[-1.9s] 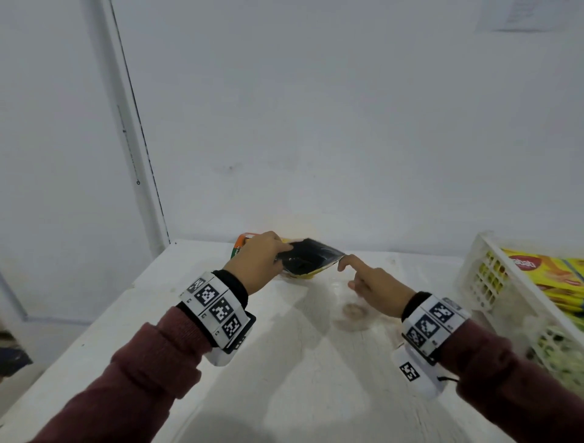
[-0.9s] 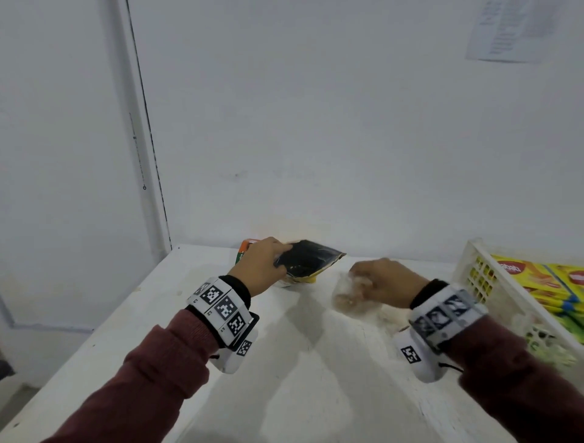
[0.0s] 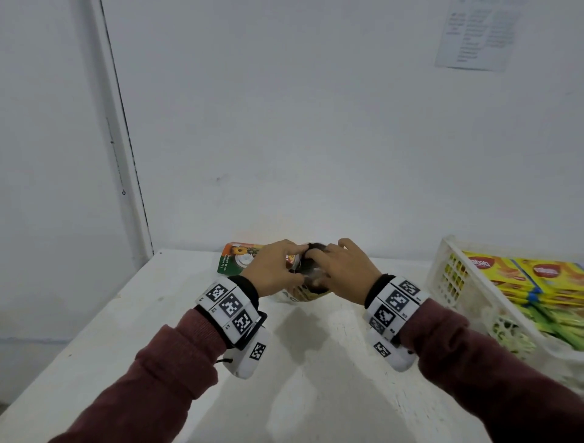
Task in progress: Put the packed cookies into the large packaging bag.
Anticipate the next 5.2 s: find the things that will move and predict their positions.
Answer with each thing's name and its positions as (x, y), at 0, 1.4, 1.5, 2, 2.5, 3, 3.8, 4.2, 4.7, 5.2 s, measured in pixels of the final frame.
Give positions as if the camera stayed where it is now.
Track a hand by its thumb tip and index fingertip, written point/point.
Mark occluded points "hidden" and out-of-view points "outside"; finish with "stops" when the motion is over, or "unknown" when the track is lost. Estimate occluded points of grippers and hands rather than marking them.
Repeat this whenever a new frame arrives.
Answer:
jackfruit chips pouch: (307, 281) (319, 268) (319, 268) (318, 270) (318, 271) (318, 271) (319, 267) (318, 266) (314, 281) (312, 279)
clear cookie packet: hidden (375, 289) (371, 283) (364, 300) (368, 300) (361, 304) (358, 313) (383, 218) (321, 249) (316, 254)
left hand: (302, 275)/(310, 244) (300, 260)/(312, 234) (300, 260)/(312, 234) (297, 266)/(309, 238) (297, 267)/(310, 239) (299, 264)/(311, 237) (302, 257)/(316, 242) (306, 255)/(317, 235) (311, 265)/(314, 235) (316, 268)/(322, 237)
right hand: (313, 283)/(312, 269) (370, 256)/(369, 260) (369, 255)/(364, 260) (349, 300)/(354, 289) (357, 292)/(356, 283) (358, 293)/(352, 289) (357, 325)/(351, 301) (387, 217)/(384, 192) (327, 261)/(328, 238) (324, 310)/(315, 267)

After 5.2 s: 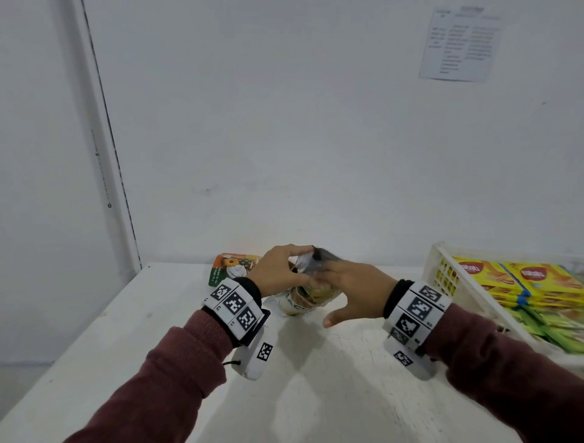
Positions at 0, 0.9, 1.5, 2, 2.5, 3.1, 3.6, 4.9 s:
jackfruit chips pouch: (306, 290) (317, 292) (329, 288) (329, 289) (328, 289) (327, 288) (325, 287) (307, 297)
clear cookie packet: hidden hidden (414, 362) (414, 362) (399, 289) (393, 332) (384, 325) (301, 257)
left hand: (310, 279)/(315, 247) (302, 270)/(306, 248) (313, 271)/(320, 247) (311, 273)/(318, 250) (309, 274)/(318, 251) (308, 273)/(317, 250) (305, 270)/(314, 249) (302, 267)/(308, 260)
right hand: (318, 322)/(308, 278) (340, 274)/(321, 258) (406, 345)/(391, 332) (389, 331)/(390, 322) (385, 265)/(380, 272) (374, 304)/(373, 312) (383, 322)/(375, 310) (323, 258)/(308, 251)

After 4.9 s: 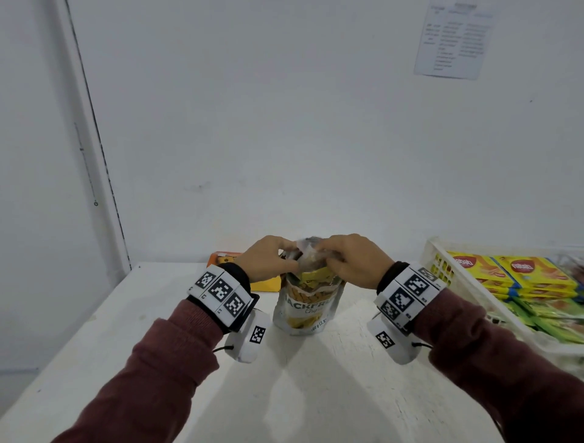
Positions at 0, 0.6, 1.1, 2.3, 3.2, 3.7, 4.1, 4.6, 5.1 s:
left hand: (304, 265)/(310, 258) (308, 278)/(304, 259) (302, 259)/(291, 259) (309, 258)/(296, 256) (307, 300)/(302, 282) (317, 283)/(298, 268) (318, 283)/(305, 269) (308, 266)/(301, 267) (287, 244)/(296, 246)
right hand: (325, 255)/(309, 248) (307, 285)/(297, 264) (305, 293)/(299, 271) (304, 277)/(307, 264) (316, 312)/(313, 286) (323, 326)/(313, 299) (328, 281)/(329, 264) (325, 247)/(338, 218) (310, 241)/(306, 233)

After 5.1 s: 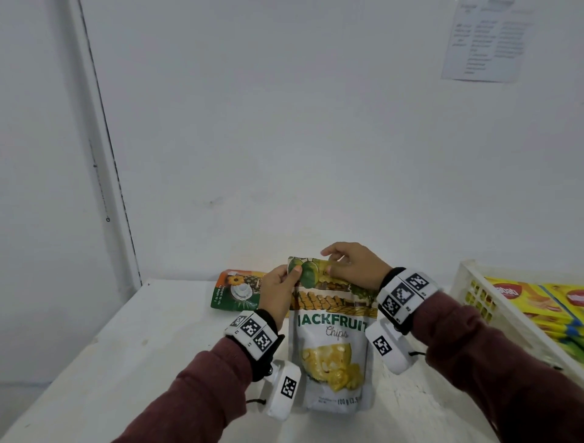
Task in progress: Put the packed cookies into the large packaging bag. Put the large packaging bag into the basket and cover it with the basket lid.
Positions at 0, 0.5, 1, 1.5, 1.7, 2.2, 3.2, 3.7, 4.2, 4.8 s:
jackfruit chips pouch: (331, 335) (327, 337) (326, 335) (326, 335) (325, 335) (326, 334) (329, 333) (327, 312) (343, 296) (355, 275)
orange Pina biscuit pouch: (245, 290) (245, 290) (245, 290) (245, 290) (245, 290) (245, 290) (245, 290) (245, 290) (245, 290) (272, 291)
left hand: (298, 267)/(308, 270) (298, 264)/(302, 273) (299, 261)/(295, 276) (294, 263)/(294, 274) (292, 263)/(290, 274) (296, 259)/(289, 276) (328, 299)/(315, 294) (322, 305)/(317, 301) (345, 331)/(339, 301) (253, 281)/(256, 266)
right hand: (324, 265)/(319, 255) (303, 262)/(304, 261) (310, 261)/(311, 265) (325, 260)/(323, 263) (324, 259)/(326, 261) (345, 261)/(345, 266) (360, 268)/(362, 273) (330, 343)/(315, 319) (345, 326)/(328, 303) (361, 301)/(346, 285)

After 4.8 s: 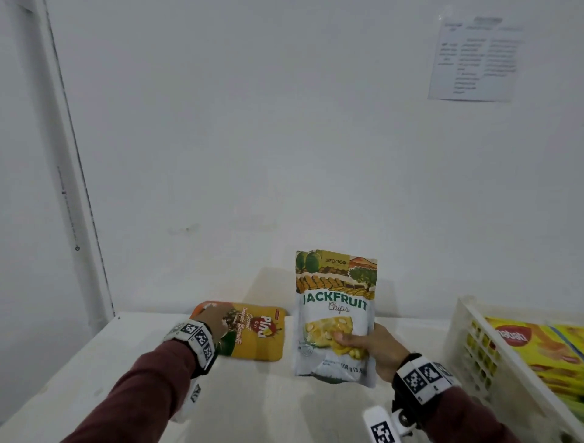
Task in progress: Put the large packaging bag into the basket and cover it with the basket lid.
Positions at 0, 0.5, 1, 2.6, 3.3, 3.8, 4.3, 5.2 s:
jackfruit chips pouch: (335, 316) (331, 319) (338, 341) outside outside outside (286, 348) (286, 348)
orange Pina biscuit pouch: (245, 331) (244, 372) (231, 405) outside (528, 400) (467, 397) (195, 341) (195, 341)
white plastic basket of snacks: (525, 375) (525, 375) (525, 375) (525, 375) (525, 375) (525, 375) outside outside
left hand: (227, 317)/(234, 299) (232, 378)/(217, 375) (214, 395)/(186, 399) outside outside outside/(577, 362) (546, 403)/(522, 410) (477, 407)/(499, 433)
right hand: (338, 352)/(328, 326) (328, 344)/(323, 320) (333, 385)/(327, 346) outside outside outside outside outside

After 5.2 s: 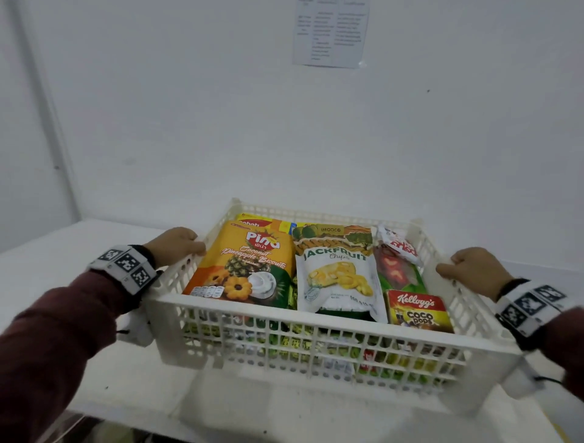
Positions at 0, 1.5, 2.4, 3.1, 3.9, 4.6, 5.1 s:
white plastic basket of snacks: (321, 306) (170, 273) (147, 261) stops
translucent lattice basket lid: hidden hidden (221, 288) (368, 323) (254, 225) (107, 218) (104, 220)
left hand: (203, 252)/(189, 253) (65, 221)/(56, 226) (190, 285)/(210, 280) (287, 305)/(282, 293) (160, 214)/(159, 195) (35, 216)/(35, 218) (37, 222)/(37, 224)
right hand: (438, 269)/(466, 274) (224, 231)/(228, 234) (308, 300)/(324, 291) (490, 355)/(513, 351) (378, 269)/(383, 262) (213, 237)/(217, 242) (221, 238)/(226, 244)

